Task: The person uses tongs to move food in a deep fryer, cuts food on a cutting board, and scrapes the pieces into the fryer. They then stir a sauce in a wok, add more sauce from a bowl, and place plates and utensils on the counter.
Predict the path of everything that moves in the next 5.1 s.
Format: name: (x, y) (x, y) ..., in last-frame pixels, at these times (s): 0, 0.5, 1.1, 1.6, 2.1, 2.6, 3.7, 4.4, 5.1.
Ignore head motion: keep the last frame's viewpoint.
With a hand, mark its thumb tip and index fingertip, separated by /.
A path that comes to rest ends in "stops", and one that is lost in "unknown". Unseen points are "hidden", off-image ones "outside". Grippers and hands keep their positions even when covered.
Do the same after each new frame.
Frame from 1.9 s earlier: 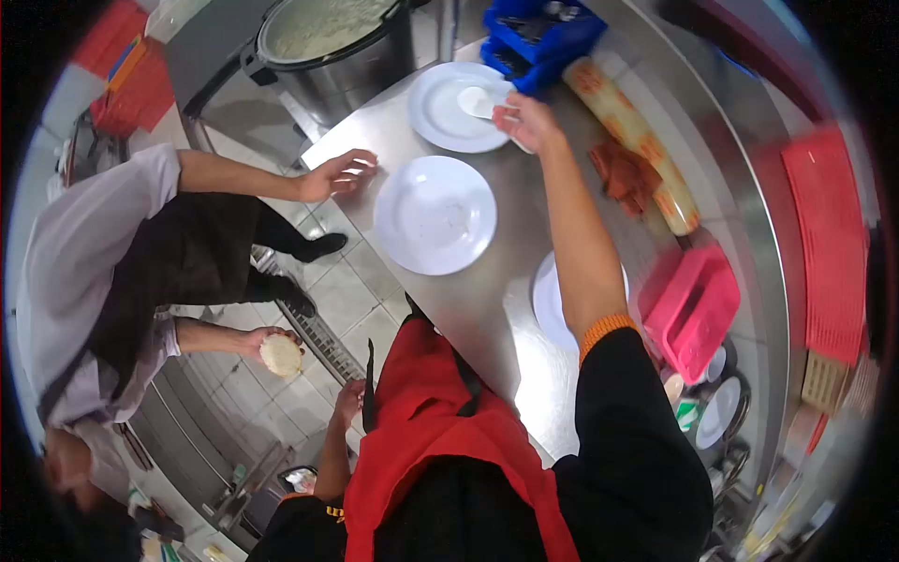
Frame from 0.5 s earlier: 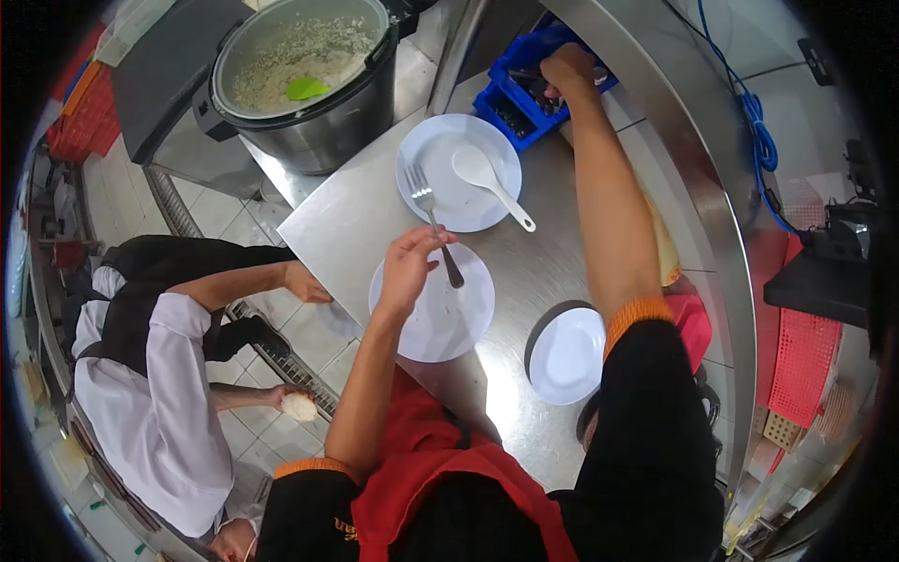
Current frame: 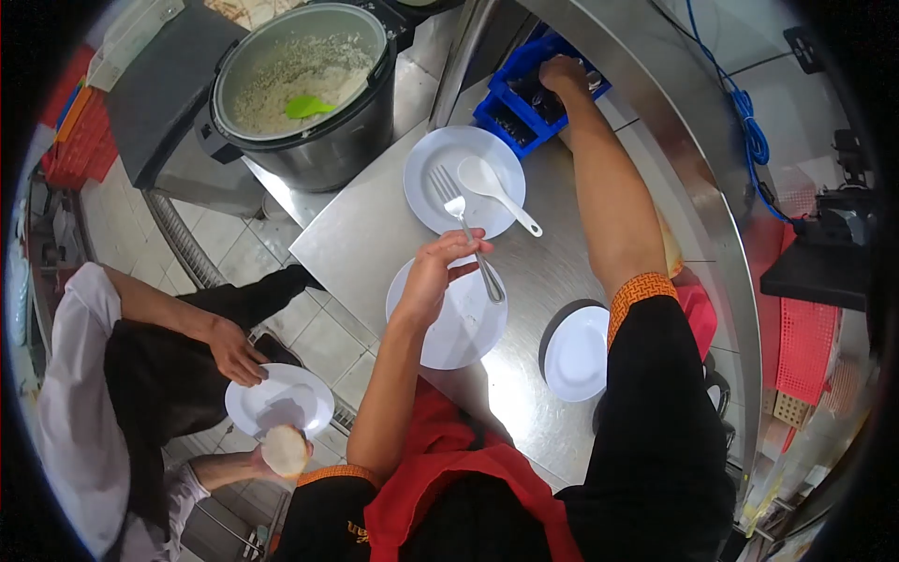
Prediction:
metal fork: (465, 228) (619, 304) (642, 538) (637, 513) (643, 505) (652, 504) (646, 532) hidden hidden
metal spoon: hidden (632, 290) (637, 542) (638, 513) (647, 504) (651, 506) (646, 531) hidden hidden
left hand: (470, 242)/(486, 248) (594, 315)/(598, 316) (613, 532)/(617, 527) (561, 494)/(561, 488) (605, 492)/(605, 486) (610, 497)/(610, 491) (620, 543)/(619, 541) (605, 512)/(601, 510) (621, 540)/(616, 538)
right hand: (553, 60)/(559, 71) (613, 304)/(609, 296) (616, 531)/(614, 524) (628, 508)/(620, 507) (629, 501)/(632, 500) (629, 502)/(630, 500) outside outside (669, 561)/(670, 561)

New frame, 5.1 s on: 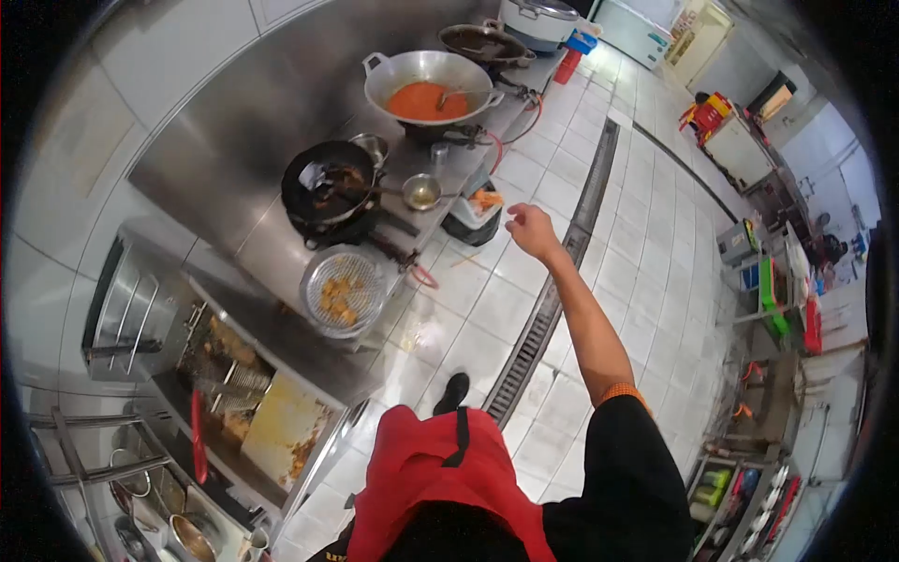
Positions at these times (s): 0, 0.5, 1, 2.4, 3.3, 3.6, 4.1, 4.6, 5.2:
long metal sauce spatula: (451, 96) (451, 96) (451, 96) (457, 86) (435, 94) (476, 88) (427, 62) (433, 102) (478, 100)
left hand: (358, 504)/(363, 504) (439, 411)/(443, 413) unknown
right hand: (508, 224)/(509, 212) (530, 88)/(531, 84) unknown

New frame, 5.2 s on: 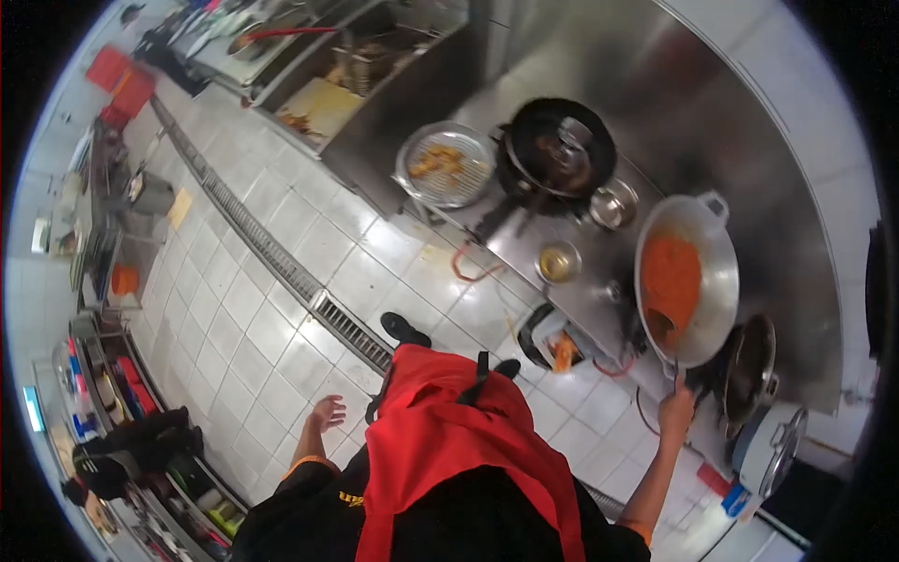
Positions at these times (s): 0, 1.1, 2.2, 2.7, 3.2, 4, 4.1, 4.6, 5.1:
wire fryer basket with red handle: (368, 59) (365, 53) (327, 52) (337, 47) (347, 35) (417, 49) (409, 39) (389, 14) (404, 26)
round mesh strainer with handle: hidden outside outside (222, 0) (275, 20) (299, 15) (298, 13) (254, 5) outside
small fried food pieces: hidden (360, 26) (293, 21) (295, 18) outside (322, 18) (320, 15) (273, 4) outside
left hand: (336, 405)/(341, 399) (215, 100)/(220, 102) outside/(267, 0) (187, 42)/(197, 40) (251, 50)/(246, 52) (265, 46)/(260, 44) (262, 43)/(257, 42) (213, 41)/(224, 41) (193, 31)/(202, 30)
right hand: (676, 398)/(682, 375) (327, 21)/(319, 26) (218, 72)/(218, 74) (221, 69)/(226, 66) (186, 96)/(199, 83) (221, 137)/(236, 114) (213, 121)/(227, 101) (230, 44)/(243, 37) (265, 26)/(270, 31)

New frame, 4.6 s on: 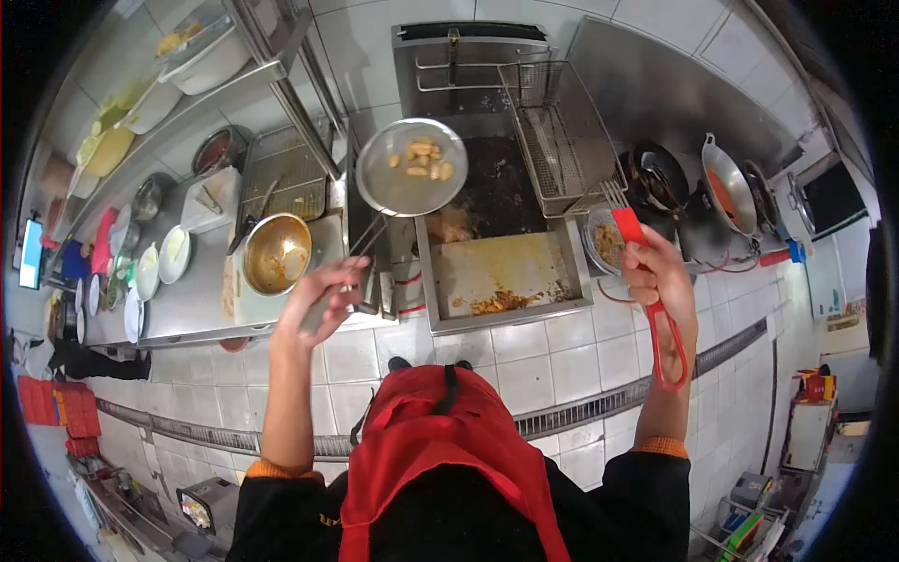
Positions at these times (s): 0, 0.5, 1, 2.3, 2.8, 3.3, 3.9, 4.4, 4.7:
wire fryer basket with red handle: (559, 136) (531, 140) (530, 149) stops
round mesh strainer with handle: (412, 167) (246, 184) (275, 145) (284, 138) stops
small fried food pieces: (421, 159) (254, 176) (284, 140) stops
metal tongs: hidden hidden hidden (484, 231) (501, 239) (512, 233) (511, 239) (496, 237) (494, 218)
golden battered fried piece: hidden hidden hidden (445, 218) (457, 215) (472, 190) (473, 186) (465, 194) (479, 191)
left hand: (349, 274)/(364, 262) (194, 288)/(210, 278) (229, 204)/(241, 203) (194, 285)/(193, 280) (205, 304)/(206, 299) (201, 307)/(199, 302) (206, 307)/(200, 303) (212, 315)/(205, 310) (208, 327)/(203, 324)
right hand: (634, 246)/(626, 229) (601, 202)/(600, 207) (431, 56)/(421, 43) (512, 243)/(527, 250) (527, 262)/(534, 266) (530, 268)/(540, 258) (534, 283)/(543, 268) (510, 277)/(524, 272) (500, 248)/(509, 261)

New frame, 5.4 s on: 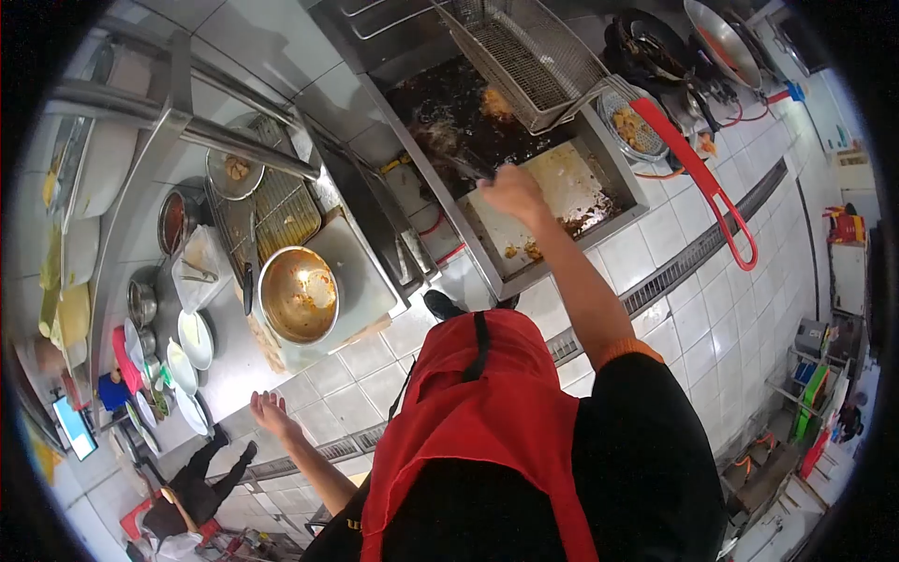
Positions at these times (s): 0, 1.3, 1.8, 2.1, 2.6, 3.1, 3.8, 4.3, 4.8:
metal tongs: (468, 167) (482, 141) (444, 97) (419, 69) (372, 25) hidden hidden hidden hidden
sauce-stained steel bowl: (298, 295) (298, 295) (298, 295) (298, 295) (299, 296) (302, 300) (575, 296) (698, 241) (753, 151)
left hand: (261, 395)/(254, 392) (269, 404)/(260, 401) (292, 414)/(288, 416) (292, 415)/(288, 413) (275, 337)/(278, 333) (279, 339)/(278, 338) (522, 308)/(521, 310) (677, 250)/(674, 244) (745, 157)/(745, 157)
right hand: (486, 184)/(501, 188) (509, 171)/(513, 169) (480, 80)/(479, 80) outside outside outside (807, 165)/(808, 139) (778, 217)/(777, 208) (772, 127)/(773, 117)

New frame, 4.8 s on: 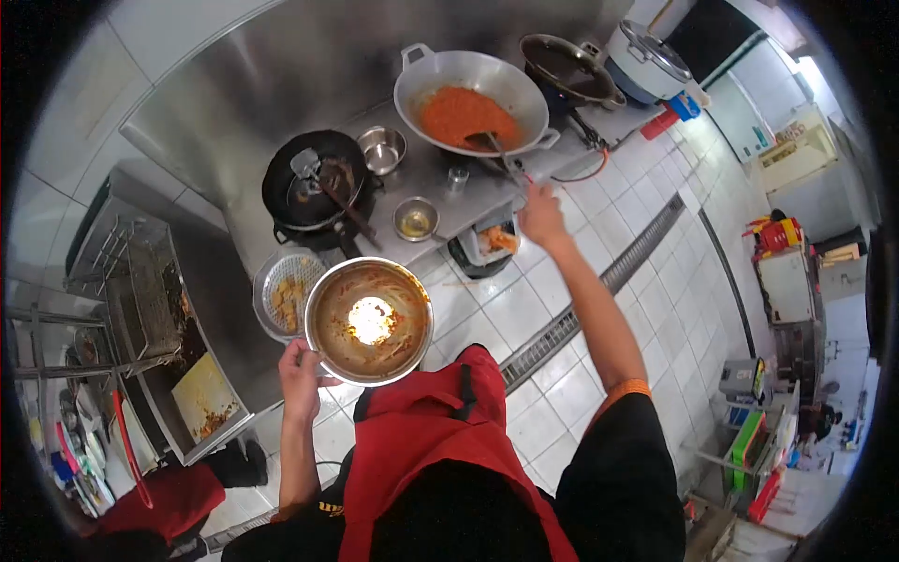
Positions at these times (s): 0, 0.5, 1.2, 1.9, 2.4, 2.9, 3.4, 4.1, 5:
long metal sauce spatula: (499, 150) (471, 93) (515, 102) (531, 69) (492, 79) (450, 91) (407, 108) (494, 68) (531, 96)
sauce-stained steel bowl: (368, 320) (482, 274) (498, 323) (487, 332) (551, 340) (623, 369) (646, 371) (623, 368) (568, 357)
left hand: (318, 351)/(318, 351) (466, 328)/(467, 329) (510, 376)/(505, 379) (494, 388)/(496, 388) (584, 375)/(576, 377) (656, 369)/(654, 367) (670, 371)/(666, 374) (653, 374)/(651, 375) (597, 379)/(592, 382)
right hand: (526, 209)/(531, 189) (496, 117)/(496, 119) (544, 102)/(538, 102) (559, 64)/(556, 61) (401, 56)/(395, 60) (392, 73)/(386, 70) (406, 62)/(400, 70) (478, 36)/(472, 34) (535, 78)/(534, 72)

